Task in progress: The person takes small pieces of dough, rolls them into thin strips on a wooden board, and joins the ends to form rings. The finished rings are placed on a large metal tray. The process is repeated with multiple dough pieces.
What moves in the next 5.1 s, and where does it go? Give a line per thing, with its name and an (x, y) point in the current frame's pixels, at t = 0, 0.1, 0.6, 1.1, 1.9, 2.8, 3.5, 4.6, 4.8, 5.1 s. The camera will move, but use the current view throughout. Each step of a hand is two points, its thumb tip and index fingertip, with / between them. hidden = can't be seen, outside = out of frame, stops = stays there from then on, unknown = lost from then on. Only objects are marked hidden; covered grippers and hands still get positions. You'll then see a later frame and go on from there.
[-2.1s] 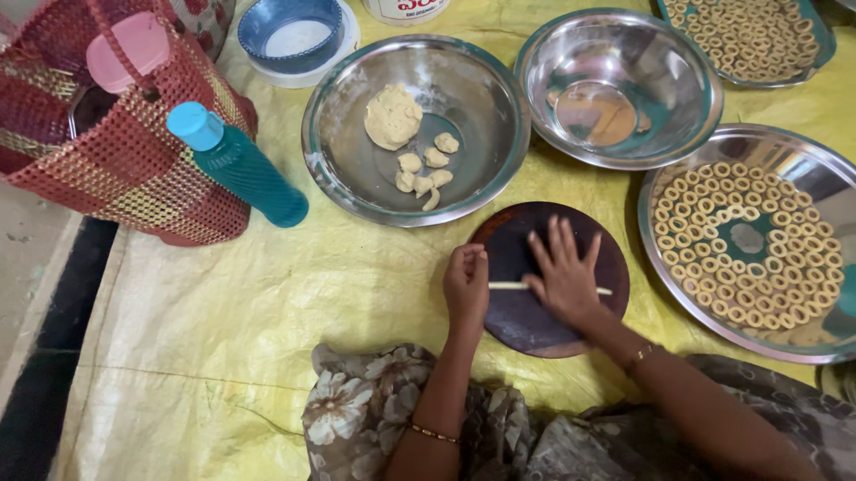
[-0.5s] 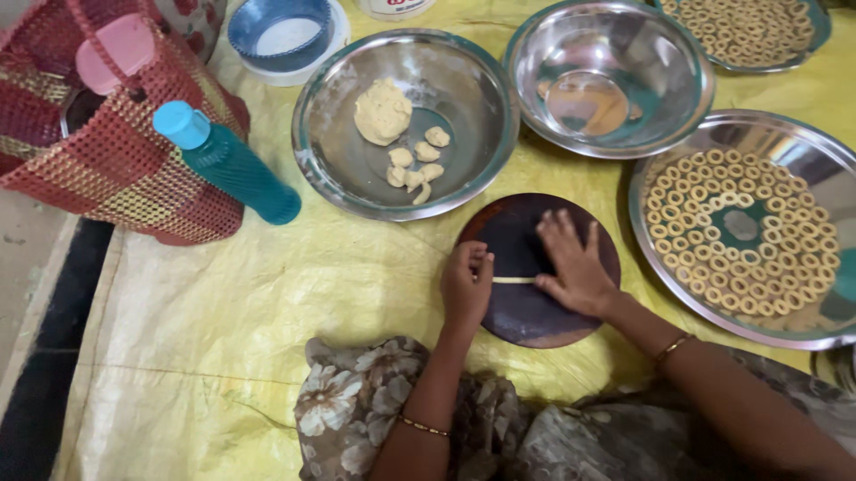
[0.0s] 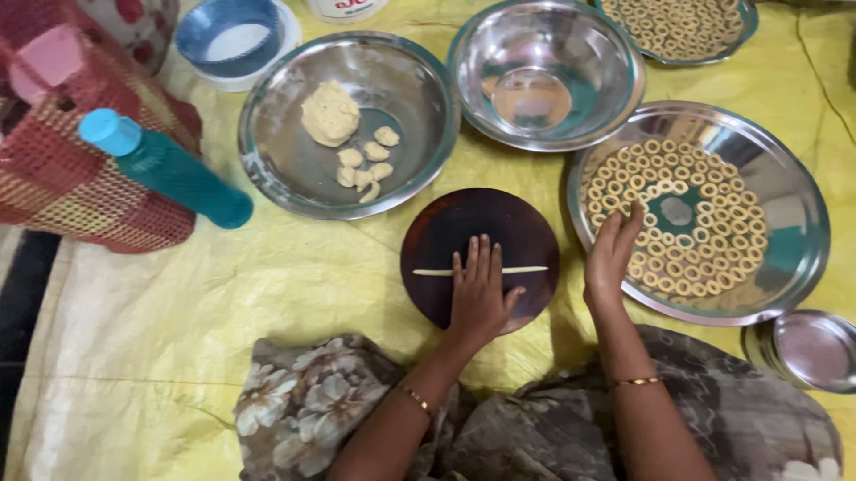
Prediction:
thin dough strip: (480, 271) (473, 274) (470, 242) (480, 287) (485, 269) (478, 244) (485, 279) (480, 281) (479, 264) (482, 271)
left hand: (521, 288)/(493, 245) (532, 284)/(505, 240) (537, 218)/(508, 174) (551, 321)/(535, 264) (568, 282)/(555, 229) (524, 212)/(498, 172) (501, 274)/(479, 226) (471, 270)/(453, 221) (470, 232)/(453, 189) (472, 252)/(457, 207)
right hand: (617, 216)/(639, 201) (625, 213)/(647, 198) (640, 206)/(654, 194) (641, 205)/(656, 193) (643, 205)/(655, 193) (638, 205)/(650, 191) (627, 208)/(642, 195) (615, 214)/(626, 201) (607, 212)/(618, 199) (607, 212)/(618, 198)

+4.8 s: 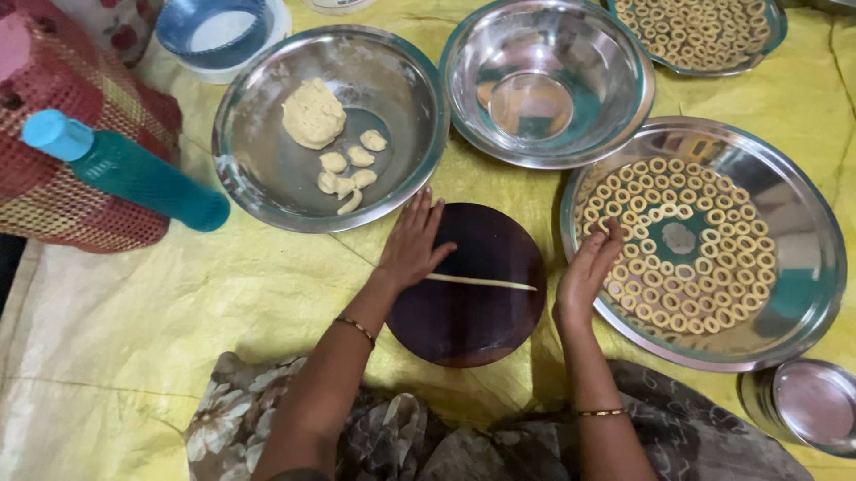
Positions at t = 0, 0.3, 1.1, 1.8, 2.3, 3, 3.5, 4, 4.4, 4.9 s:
thin dough strip: (463, 281) (465, 288) (467, 281) (466, 314) (466, 273) (466, 299) (465, 302) (465, 290) (468, 269) (464, 303)
left hand: (455, 246)/(439, 200) (455, 268)/(442, 219) (468, 254)/(451, 205) (483, 332)/(470, 275) (486, 248)/(474, 200) (462, 293)/(450, 240) (458, 305)/(453, 250) (463, 280)/(453, 228) (467, 244)/(459, 197) (483, 334)/(478, 270)
right hand: (600, 236)/(615, 220) (599, 236)/(615, 219) (587, 235)/(602, 218) (582, 234)/(600, 217) (578, 234)/(598, 217) (580, 237)/(599, 220) (572, 237)/(590, 220) (565, 237)/(584, 221) stops

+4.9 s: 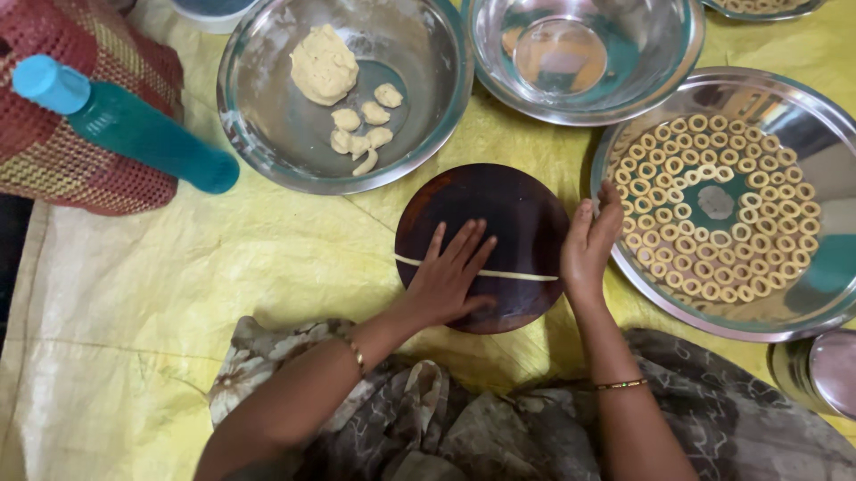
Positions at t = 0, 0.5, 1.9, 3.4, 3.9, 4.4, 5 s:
thin dough strip: (476, 271) (476, 231) (476, 272) (487, 239) (482, 283) (486, 247) (489, 289)
left hand: (495, 303)/(491, 237) (506, 199)/(491, 143) (534, 298)/(538, 255) (479, 214)/(465, 164) (474, 313)/(462, 255) (495, 216)/(472, 167) (506, 319)/(497, 260)
right hand: (586, 205)/(607, 186) (587, 205)/(608, 186) (600, 200)/(620, 179) (610, 200)/(620, 180) (604, 201)/(614, 180) stops

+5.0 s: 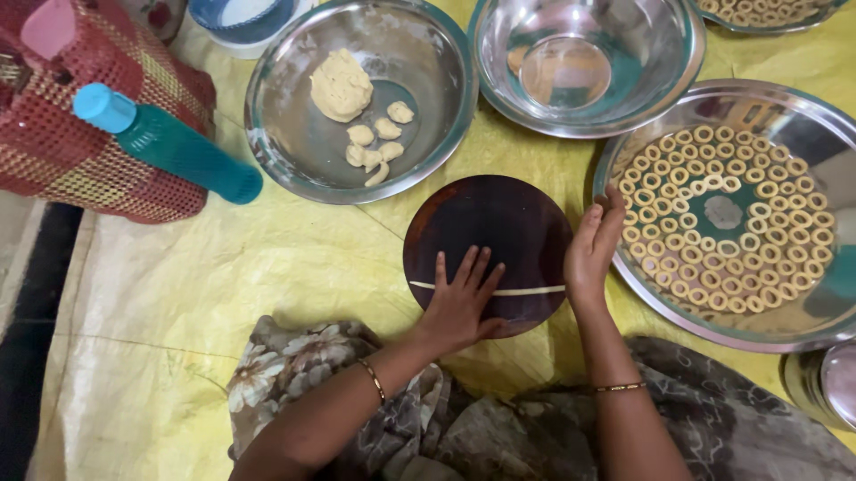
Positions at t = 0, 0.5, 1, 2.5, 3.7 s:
thin dough strip: (490, 291) (488, 255) (489, 283) stops
left hand: (506, 321)/(498, 263) (516, 230)/(495, 181) (524, 302)/(507, 238) (570, 310)/(542, 246) (444, 298)/(444, 277)
right hand: (597, 206)/(611, 186) (600, 204)/(613, 186) (602, 202)/(616, 182) (643, 200)/(655, 179) (622, 195)/(640, 179)

